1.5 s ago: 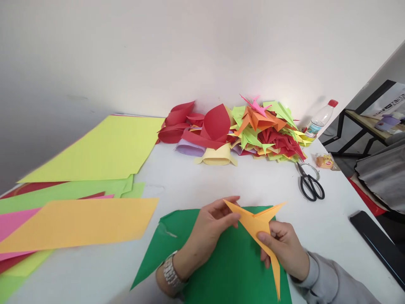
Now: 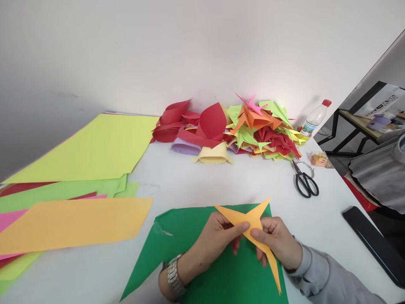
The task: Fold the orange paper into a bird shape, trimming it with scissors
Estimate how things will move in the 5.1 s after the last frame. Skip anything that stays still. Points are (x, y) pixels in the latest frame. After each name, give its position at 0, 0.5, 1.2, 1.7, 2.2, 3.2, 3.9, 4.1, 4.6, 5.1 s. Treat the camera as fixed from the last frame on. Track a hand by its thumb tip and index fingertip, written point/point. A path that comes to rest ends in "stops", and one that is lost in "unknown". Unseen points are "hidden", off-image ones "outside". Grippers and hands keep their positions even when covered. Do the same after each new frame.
orange folded paper bird: (252, 225) (251, 225) (250, 223) (249, 224) (247, 222) (226, 200) (224, 198) (224, 198) (221, 197) (220, 195)
left hand: (252, 224)/(248, 235) (229, 195)/(229, 222) (242, 217)/(242, 234) (256, 229)/(242, 249) (255, 230)/(243, 246) (235, 206)/(224, 222) (233, 204)/(224, 220) (233, 204)/(224, 220) (231, 201)/(223, 218) (227, 198)/(221, 216)
right hand: (251, 231)/(251, 242) (251, 230)/(257, 242) (252, 230)/(252, 242) (248, 245)/(247, 251) (249, 245)/(246, 252) (250, 234)/(255, 247) (256, 221)/(250, 239) (254, 226)/(251, 238) (254, 224)/(252, 240) (257, 221)/(255, 241)

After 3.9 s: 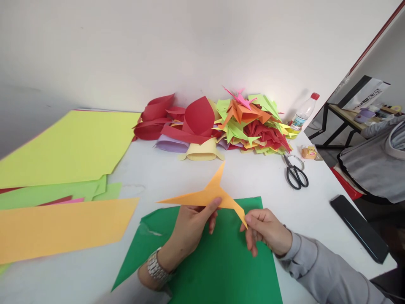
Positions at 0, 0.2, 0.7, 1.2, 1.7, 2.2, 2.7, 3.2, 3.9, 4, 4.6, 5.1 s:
orange folded paper bird: (213, 194) (213, 194) (210, 193) (209, 191) (212, 193) (225, 202) (238, 217) (239, 215) (240, 214) (240, 214) (242, 211) (239, 215)
left hand: (222, 199)/(214, 216) (222, 199)/(214, 216) (220, 197)/(213, 214) (216, 194)/(211, 212) (220, 197)/(212, 216) (233, 208)/(221, 228) (242, 215)/(230, 243) (220, 195)/(219, 230) (205, 185)/(213, 205) (201, 183)/(212, 206) (208, 193)/(212, 209) (238, 219)/(232, 225)
right hand: (246, 215)/(241, 233) (244, 219)/(242, 231) (244, 218)/(244, 233) (247, 215)/(246, 234) (244, 219)/(244, 232) (246, 216)/(243, 225) (240, 231)/(241, 238) (240, 229)/(245, 233) (242, 227)/(247, 231) (242, 227)/(247, 231) (244, 222)/(249, 229) (242, 229)/(245, 234)

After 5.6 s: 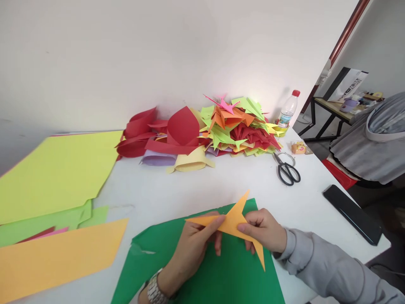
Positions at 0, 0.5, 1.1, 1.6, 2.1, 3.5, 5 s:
orange folded paper bird: (234, 220) (235, 218) (232, 218) (232, 222) (234, 220) (233, 212) (241, 214)
left hand: (224, 215)/(224, 230) (227, 222)/(227, 214) (222, 220)/(225, 213) (221, 218)/(228, 217) (220, 224)/(228, 231) (224, 218)/(226, 211) (225, 222)/(233, 219)
right hand: (237, 226)/(247, 237) (238, 223)/(254, 232) (241, 217)/(242, 221) (237, 232)/(238, 219) (242, 210)/(245, 223) (243, 215)/(243, 221) (250, 225)/(247, 216)

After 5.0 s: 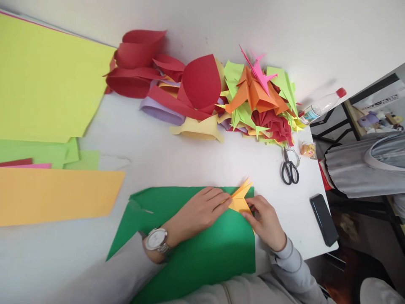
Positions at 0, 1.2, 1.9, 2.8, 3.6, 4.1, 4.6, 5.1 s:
orange folded paper bird: (239, 201) (234, 210) (240, 202) (227, 184) (227, 198) (223, 200) (220, 198) (218, 199)
left hand: (225, 206)/(232, 204) (223, 221)/(225, 230) (227, 214)/(233, 216) (233, 191)/(234, 189) (235, 202)/(239, 192) (231, 203)/(235, 187) unknown
right hand: (244, 211)/(243, 203) (243, 211)/(238, 212) (250, 205)/(244, 199) (248, 189)/(247, 189) (240, 203)/(237, 204) (238, 210)/(231, 209) (231, 211)/(225, 212) (230, 216)/(224, 211)

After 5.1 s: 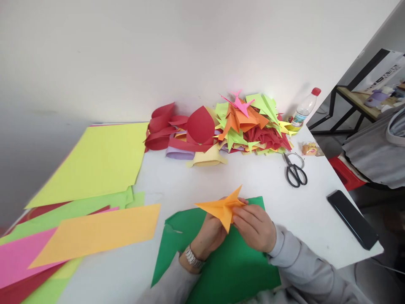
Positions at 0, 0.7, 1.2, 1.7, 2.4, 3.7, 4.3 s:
orange folded paper bird: (225, 209) (229, 211) (235, 201) (245, 207) stops
left hand: (237, 211)/(241, 201) (240, 214)/(240, 202) (240, 210)/(243, 202) (230, 198)/(228, 210) (250, 230)/(249, 217) (245, 226)/(240, 210) (243, 225)/(234, 210)
right hand: (239, 224)/(231, 219) (237, 222)/(232, 221) (246, 207)/(242, 208) (243, 208)/(253, 211) (249, 207)/(253, 208) (248, 205)/(246, 207) (251, 212)/(242, 210)

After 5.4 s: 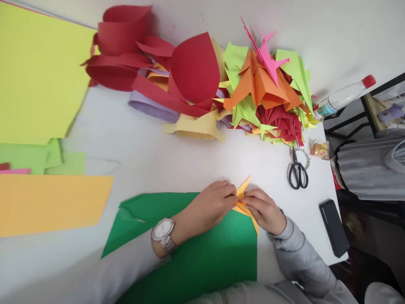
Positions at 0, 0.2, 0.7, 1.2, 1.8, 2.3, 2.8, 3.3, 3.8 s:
left hand: (234, 201)/(235, 206) (234, 201)/(235, 207) (237, 207)/(234, 209) (230, 207)/(230, 208) (227, 207)/(229, 205) (227, 212)/(224, 214) (217, 211)/(216, 211) stops
right hand: (247, 206)/(238, 202) (247, 209)/(238, 202) (245, 209)/(237, 205) (242, 206)/(240, 208) (241, 207)/(239, 207) (240, 207)/(237, 207) (238, 208)/(237, 206) (236, 213)/(231, 208) (237, 208)/(231, 204)

